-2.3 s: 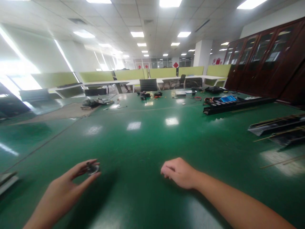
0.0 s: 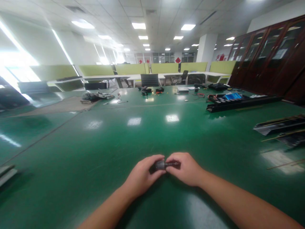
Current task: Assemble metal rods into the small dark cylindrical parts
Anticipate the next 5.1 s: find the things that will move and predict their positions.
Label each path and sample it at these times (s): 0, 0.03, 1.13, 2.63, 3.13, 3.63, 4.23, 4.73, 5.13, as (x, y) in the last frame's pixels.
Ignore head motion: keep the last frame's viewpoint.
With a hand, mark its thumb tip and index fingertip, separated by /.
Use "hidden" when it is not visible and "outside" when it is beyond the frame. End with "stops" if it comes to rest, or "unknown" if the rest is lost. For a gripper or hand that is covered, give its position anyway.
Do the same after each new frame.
left hand: (162, 172)/(164, 160) (163, 172)/(164, 160) (162, 171)/(164, 162) (161, 170)/(162, 161) (160, 170)/(162, 161) (159, 169)/(161, 160) (158, 168)/(160, 159) stops

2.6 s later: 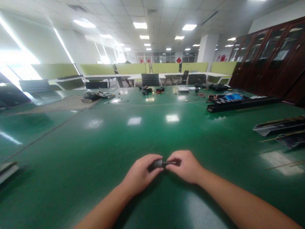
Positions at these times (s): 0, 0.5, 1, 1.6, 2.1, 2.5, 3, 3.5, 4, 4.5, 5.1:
left hand: (161, 169)/(162, 160) (160, 169)/(162, 160) (159, 168)/(160, 159) (158, 167)/(160, 158) (157, 166)/(159, 157) (157, 166)/(158, 157) stops

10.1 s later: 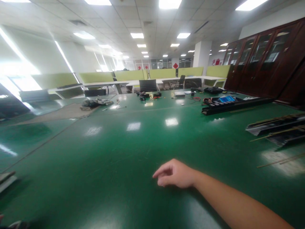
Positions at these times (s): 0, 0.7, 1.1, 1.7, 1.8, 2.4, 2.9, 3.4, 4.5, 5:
small dark cylindrical part with metal rod: hidden hidden hidden (152, 165) (151, 166) (155, 169) stops
right hand: (157, 187)/(152, 180) (158, 188)/(152, 181) (158, 189)/(152, 179) (163, 171)/(160, 152) (163, 172)/(160, 155) (165, 172)/(160, 167) (163, 171)/(159, 169) (163, 173)/(161, 172) stops

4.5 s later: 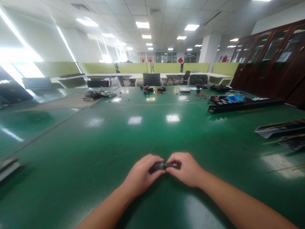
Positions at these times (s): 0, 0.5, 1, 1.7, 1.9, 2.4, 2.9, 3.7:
small dark cylindrical part with metal rod: (160, 166) (160, 166) (160, 166) (159, 165) (158, 164) (158, 164) (156, 163) (154, 161)
left hand: (163, 171)/(163, 164) (161, 170)/(162, 163) (161, 170)/(162, 163) (160, 170)/(160, 162) (160, 170)/(161, 162) (159, 169)/(160, 161) (159, 169)/(159, 161) (156, 166)/(157, 157)

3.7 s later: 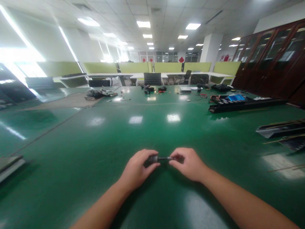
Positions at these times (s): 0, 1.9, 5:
small dark cylindrical part with metal rod: (154, 159) outside (83, 168)
left hand: (157, 164)/(158, 155) (88, 172)/(78, 158) (94, 167)/(89, 163)
right hand: (171, 162)/(171, 162) (164, 168)/(163, 166) (160, 182)/(159, 177)

